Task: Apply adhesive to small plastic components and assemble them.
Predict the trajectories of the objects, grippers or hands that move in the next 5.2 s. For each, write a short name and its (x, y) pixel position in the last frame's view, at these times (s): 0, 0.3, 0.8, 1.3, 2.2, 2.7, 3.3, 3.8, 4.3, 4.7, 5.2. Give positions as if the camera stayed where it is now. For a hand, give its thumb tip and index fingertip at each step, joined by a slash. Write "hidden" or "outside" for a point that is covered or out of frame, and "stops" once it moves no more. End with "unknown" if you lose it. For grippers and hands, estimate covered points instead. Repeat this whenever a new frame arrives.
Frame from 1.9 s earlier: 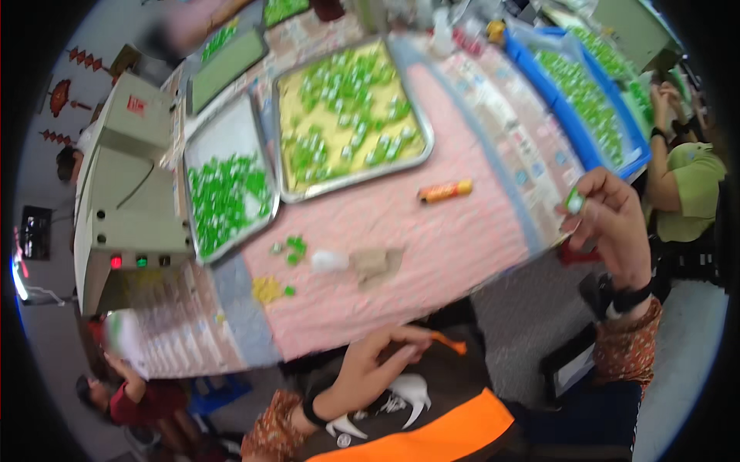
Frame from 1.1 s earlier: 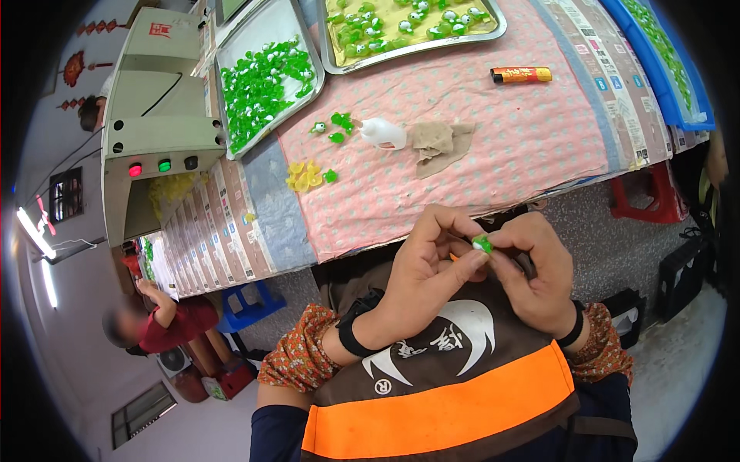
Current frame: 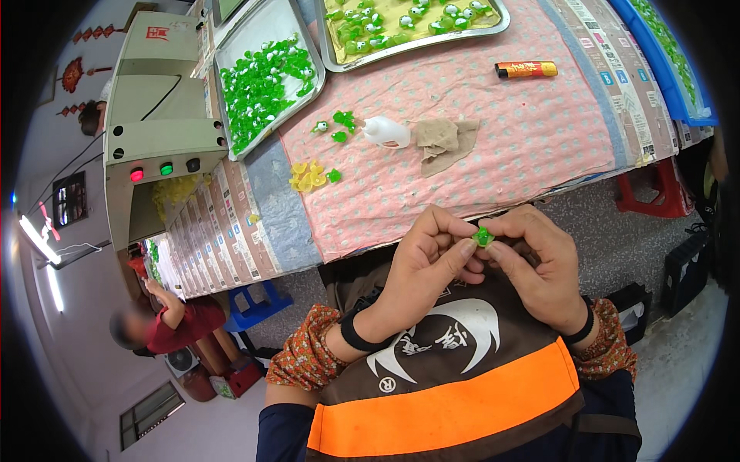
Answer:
left hand: (466, 243)/(467, 232) (467, 242)/(468, 234) (467, 241)/(469, 236) (474, 247)/(471, 237) (472, 247)/(470, 235) (477, 245)/(474, 235) (458, 256)/(467, 243) outside outside outside outside

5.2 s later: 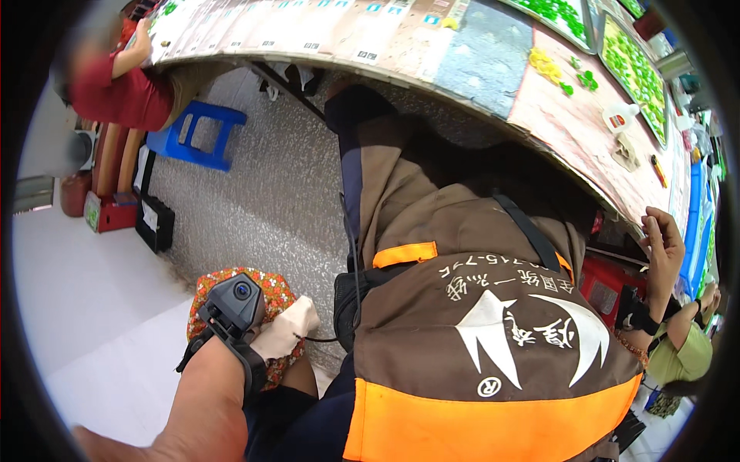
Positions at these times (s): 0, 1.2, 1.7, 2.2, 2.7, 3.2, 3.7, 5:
white glue bottle: (619, 117) (619, 117) (622, 121) (637, 122) (626, 128) (612, 101) (600, 105) (587, 115)
right hand: (652, 220)/(649, 211) (640, 214)/(638, 206) (626, 145)/(637, 125) (630, 133)/(632, 122) (618, 139)/(616, 123) (591, 99)/(599, 94) (585, 106)/(580, 102) (567, 114)/(580, 103)

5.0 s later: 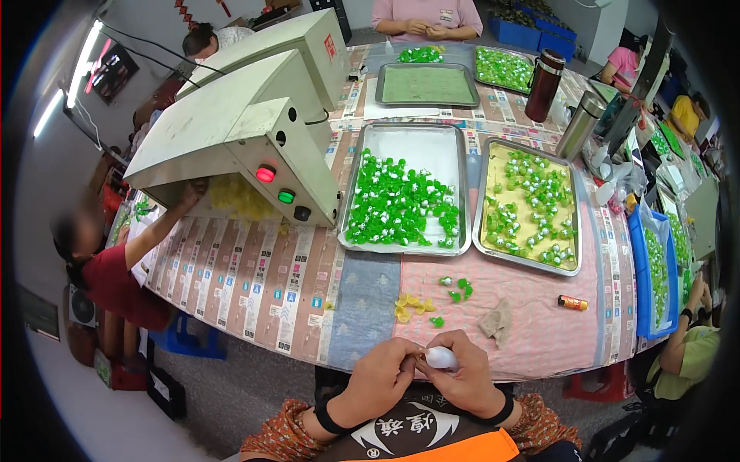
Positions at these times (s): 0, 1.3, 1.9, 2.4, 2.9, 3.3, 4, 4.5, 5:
white glue bottle: (441, 358) (448, 354) (473, 341) (495, 338) (524, 321) (525, 325) (525, 331) stops
handful of yellow plastic shells: (413, 306) (413, 306) (413, 306) (345, 268) (296, 238) hidden hidden hidden hidden
left hand: (409, 358)/(414, 349) (400, 343)/(420, 329) (406, 343)/(409, 326) (434, 309)/(436, 299) (289, 233)/(296, 233) (246, 153)/(240, 148) (267, 148)/(263, 141) (237, 162)/(235, 155) (257, 152)/(254, 147)
right hand: (423, 364)/(434, 348) (430, 359)/(438, 345) (447, 348)/(461, 336) (470, 347)/(483, 336) (499, 330)/(508, 313) (501, 327)/(511, 313) (505, 333)/(517, 324) stops

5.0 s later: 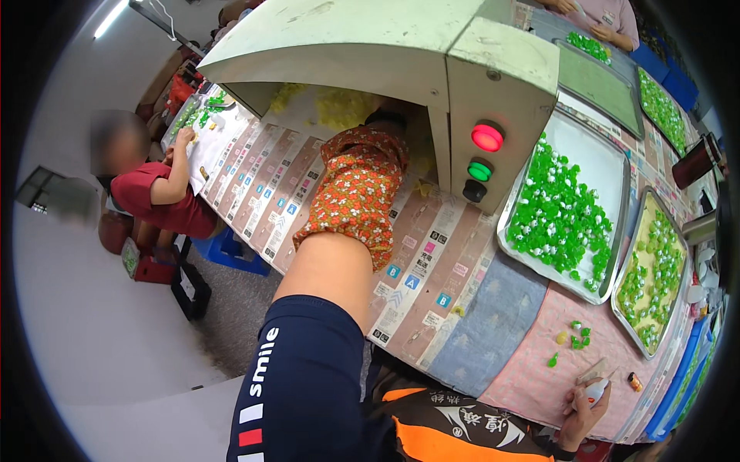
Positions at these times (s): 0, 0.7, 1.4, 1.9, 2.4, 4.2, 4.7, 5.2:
white glue bottle: (594, 392) (600, 394) (573, 397) (538, 362) (556, 384) (537, 439) stops
handful of yellow plastic shells: hidden (466, 280) (531, 335) stops
yellow plastic shell: hidden hidden (535, 366) (528, 378) (521, 390) (505, 398) (503, 397) (501, 390)
left hand: (394, 74)/(390, 65) (465, 265)/(461, 252) (513, 324)/(528, 311) (496, 380)/(504, 374) (511, 400)/(523, 376) (496, 405)/(509, 386) (497, 402)/(508, 388) (497, 399)/(505, 380)
right hand: (583, 387)/(592, 382) (589, 391)/(598, 382) (557, 394)/(572, 387) (539, 365)/(549, 354) (533, 388)/(548, 377) (520, 444)/(540, 431) (522, 440)/(542, 429) (522, 436)/(545, 426)

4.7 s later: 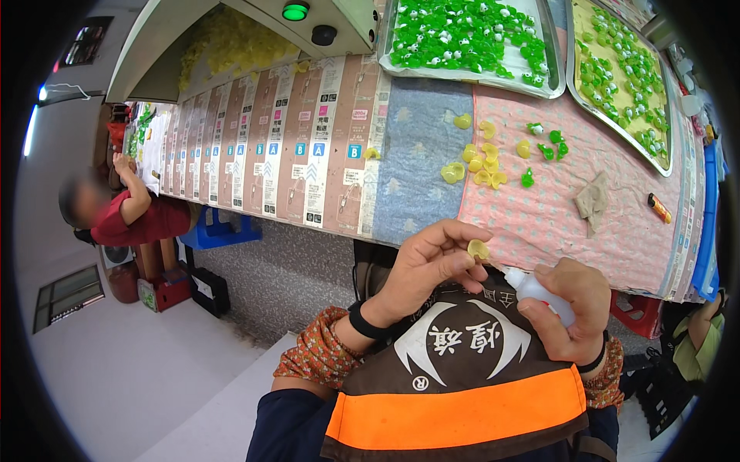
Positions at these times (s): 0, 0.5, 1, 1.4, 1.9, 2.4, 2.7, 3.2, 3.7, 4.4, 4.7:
white glue bottle: (541, 297) (541, 294) (531, 290) (537, 295) (534, 295) (532, 296) (535, 294) (524, 293) (528, 295) (646, 199) (638, 189)
yellow plastic shell: (478, 249) (470, 240) (472, 242) (465, 236) (465, 239) (469, 242) (469, 240) (468, 239) (469, 236) (483, 249) (487, 248)
left hand: (468, 256)/(481, 236) (466, 252)/(471, 226) (469, 259)/(469, 228) (456, 247)/(466, 220) (455, 249)/(466, 221) (458, 252)/(468, 227) (462, 249)/(468, 228) (462, 247)/(467, 229) (462, 248)/(468, 225) (475, 265)/(482, 234) (478, 263)/(487, 236)
right hand: (520, 305)/(540, 281) (520, 299)/(544, 277) (511, 294)/(531, 272) (516, 305)/(546, 275) (511, 306)/(538, 276) (509, 305)/(536, 279) (514, 298)/(540, 276) (506, 297)/(527, 275) (508, 299)/(530, 276) (645, 202)/(656, 177) (636, 193)/(644, 174)

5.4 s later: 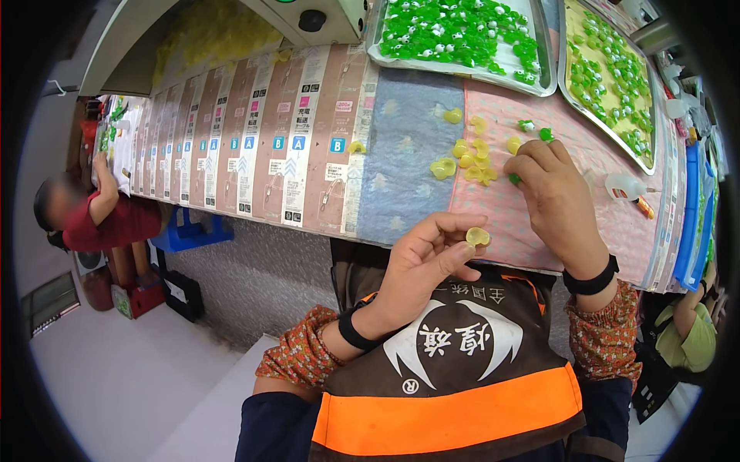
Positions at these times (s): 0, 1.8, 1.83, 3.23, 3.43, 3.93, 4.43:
yellow plastic shell: (476, 237) (477, 252) (478, 252) stops
green plastic turtle body: (513, 178) (481, 252) (482, 250) (484, 251) stops
left hand: (467, 246)/(477, 220) (473, 266)/(477, 235) (473, 266)/(477, 235) (476, 270)/(478, 239) (477, 272)/(480, 241) (469, 257)/(476, 240) (474, 262)/(484, 243)
right hand: (530, 183)/(519, 169) (493, 262)/(500, 251) (495, 261)/(501, 250) (501, 267)/(506, 259) stops

